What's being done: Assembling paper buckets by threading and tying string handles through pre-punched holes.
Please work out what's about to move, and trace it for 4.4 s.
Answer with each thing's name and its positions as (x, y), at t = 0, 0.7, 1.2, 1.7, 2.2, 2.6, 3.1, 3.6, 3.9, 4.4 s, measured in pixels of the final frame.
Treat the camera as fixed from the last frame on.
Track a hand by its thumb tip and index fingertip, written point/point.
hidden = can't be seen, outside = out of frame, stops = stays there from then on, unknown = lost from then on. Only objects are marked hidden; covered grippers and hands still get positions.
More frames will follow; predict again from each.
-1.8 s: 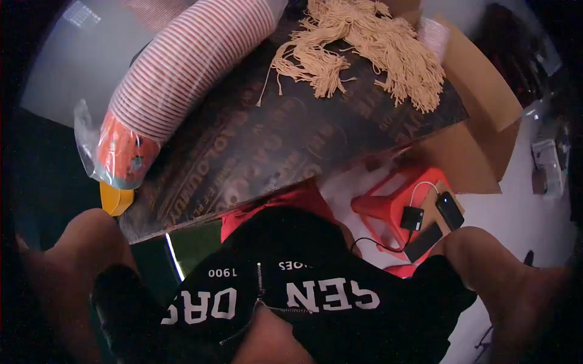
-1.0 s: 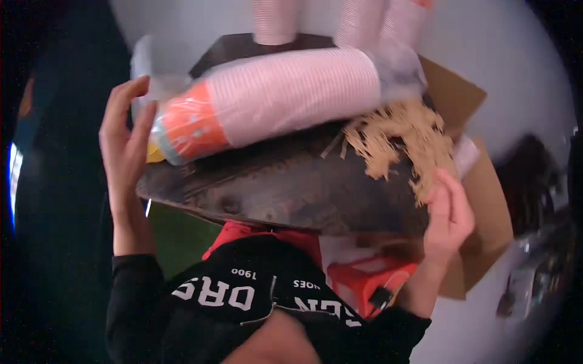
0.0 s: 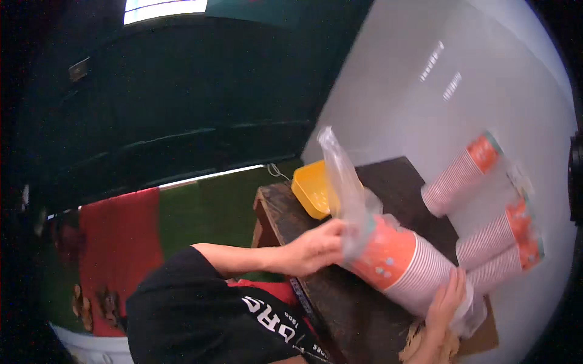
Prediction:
stack of orange paper buckets: (410, 268) (416, 256) (395, 286) (431, 274) (454, 282) (454, 282) (446, 280) (427, 262) (434, 258) (434, 258)
clear plastic sleeve: (363, 223) (381, 220) (299, 303) (369, 292) (351, 308) (314, 289) (312, 294) (282, 268) (278, 263) (360, 300)
left hand: (344, 256)/(342, 254) (368, 228)/(361, 231) (294, 313)/(326, 249) (368, 288)/(390, 258) (287, 318)/(328, 312) (375, 296)/(368, 258) (309, 298)/(316, 298) (255, 269)/(266, 276) (222, 268)/(237, 271) (320, 238)/(324, 251)
right hand: (442, 288)/(454, 272) (445, 270)/(459, 256) (419, 283)/(431, 267) (339, 328)/(364, 309) (307, 342)/(310, 341) (247, 321)/(246, 311) (419, 267)/(428, 259) (455, 249)/(449, 244) (408, 269)/(410, 231) outside

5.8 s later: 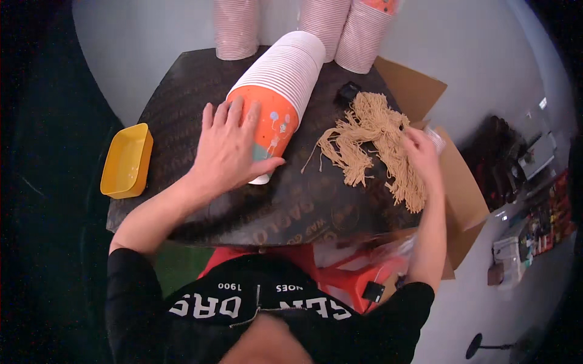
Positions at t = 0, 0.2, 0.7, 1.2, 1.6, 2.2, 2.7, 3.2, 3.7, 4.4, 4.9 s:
stack of orange paper buckets: (278, 91) (270, 92) (275, 86) (282, 108) (273, 83) (282, 78) (267, 69) (243, 82) stops
orange Halloween paper bucket: hidden hidden hidden hidden hidden (285, 118) (270, 123) (261, 131) (250, 134) (239, 136) (232, 146)
left hand: (266, 157)/(250, 101) (213, 136)/(219, 94) (206, 94)/(184, 87) (246, 55)/(248, 53) (238, 83)/(249, 88) (249, 115)/(241, 114) (235, 119)/(231, 117) (214, 102)/(238, 101) (214, 104)/(234, 103) (198, 97)/(214, 105) (241, 168)/(223, 109)
right hand: (404, 139)/(407, 128) (366, 122)/(370, 112) (358, 74)/(353, 74) (247, 163)/(249, 147) (230, 139)/(239, 134) (313, 119)/(327, 118) (307, 130)/(312, 137) (307, 122)/(314, 135) (300, 100)/(296, 124) (265, 156)/(276, 150) (268, 162)/(265, 154)

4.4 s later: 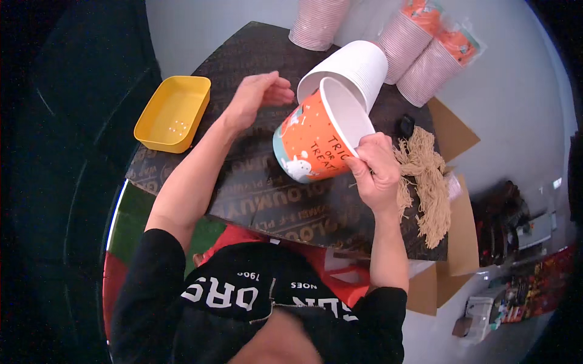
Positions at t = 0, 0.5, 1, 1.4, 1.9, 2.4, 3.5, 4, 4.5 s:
orange Halloween paper bucket: (322, 132) (315, 142) (318, 157) (314, 153) (305, 153) (299, 154) (295, 154) (300, 147) (300, 146)
left hand: (276, 73)/(288, 88) (315, 164)/(321, 102) (304, 156)/(306, 120) (296, 179)/(295, 142) (288, 184)/(293, 153) unknown
right hand: (342, 161)/(353, 159) (344, 168)/(342, 160) (364, 165)/(342, 158) (350, 176)/(336, 168) (328, 192)/(321, 182) (322, 200)/(316, 193) (329, 185)/(322, 179) (313, 193)/(315, 190) (299, 194)/(306, 192)

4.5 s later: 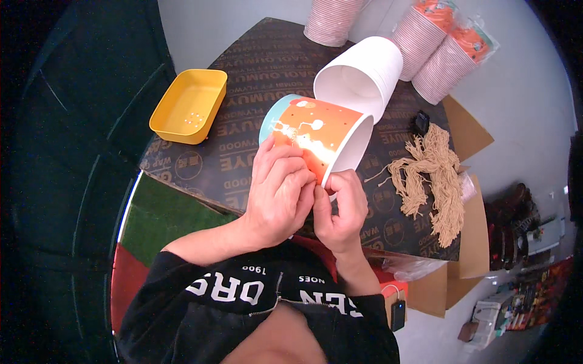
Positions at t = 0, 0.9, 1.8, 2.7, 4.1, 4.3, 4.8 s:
orange Halloween paper bucket: (317, 139) (296, 146) (296, 138) (300, 138) (316, 139) stops
tan string handle: hidden (376, 180) (363, 204) (361, 214) (361, 205) (361, 204) (358, 196)
left hand: (308, 181)/(309, 176) (178, 100)/(177, 100) (270, 170)/(277, 157) (297, 209)/(291, 215) (285, 150)/(308, 133) (298, 157)/(330, 148) (308, 158)/(298, 163)
right hand: (316, 187)/(323, 184) (375, 172)/(376, 167) (305, 225)/(312, 224) (304, 216)/(309, 215) (309, 184)/(316, 192) (308, 181)/(315, 189) (311, 187)/(318, 185)

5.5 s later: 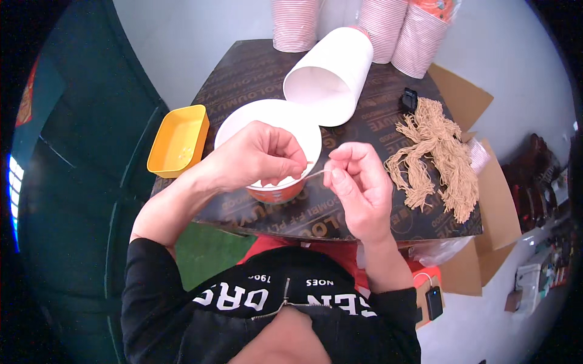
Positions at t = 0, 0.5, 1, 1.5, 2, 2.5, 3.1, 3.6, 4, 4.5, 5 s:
tan string handle: (317, 173) (315, 162) (308, 164) (308, 158) (303, 157) (300, 165) (309, 159) (303, 160) (310, 157) (302, 162) (303, 164)
left hand: (298, 170)/(300, 168) (304, 169)/(301, 169) (303, 169)/(299, 167) (300, 174)/(298, 166) (292, 169)/(288, 160) (293, 167)/(286, 158) (286, 162)/(284, 159) (282, 151)/(278, 152) (285, 153)/(279, 153) (285, 163)/(281, 160) (285, 161)/(281, 160)
right hand: (333, 168)/(331, 154) (330, 164)/(324, 155) (310, 178)/(315, 175) (312, 165)/(312, 157) (310, 160)/(302, 146) (310, 163)/(302, 166) (302, 184)/(306, 179) (301, 191)/(305, 184) (295, 187)/(303, 182) (311, 168)/(311, 165) (307, 175)/(310, 169)

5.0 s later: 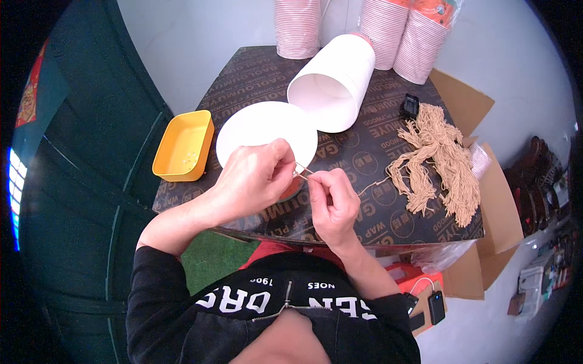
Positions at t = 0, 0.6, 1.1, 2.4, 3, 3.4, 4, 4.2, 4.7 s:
orange Halloween paper bucket: (268, 147) (268, 146) (272, 149) (275, 149) (278, 148) (278, 149) (275, 148) (276, 149) (279, 151)
tan string handle: (306, 170) (311, 166) (305, 174) (303, 172) (302, 180) (302, 180) (323, 188) (319, 192) (333, 183)
left hand: (289, 167)/(285, 166) (289, 168)/(283, 166) (290, 178)/(287, 172) (287, 173)/(289, 168) (289, 184)/(296, 174) (288, 183)/(302, 173) (285, 179)/(285, 176) (283, 178)/(284, 178) (256, 162)/(270, 161)
right hand: (310, 181)/(313, 175) (309, 184)/(312, 181) (307, 173)/(314, 170) (311, 178)/(303, 178) (308, 184)/(299, 184) (309, 183)/(300, 184) (331, 189)/(332, 178) (333, 201)/(335, 195) (352, 186)/(352, 188)

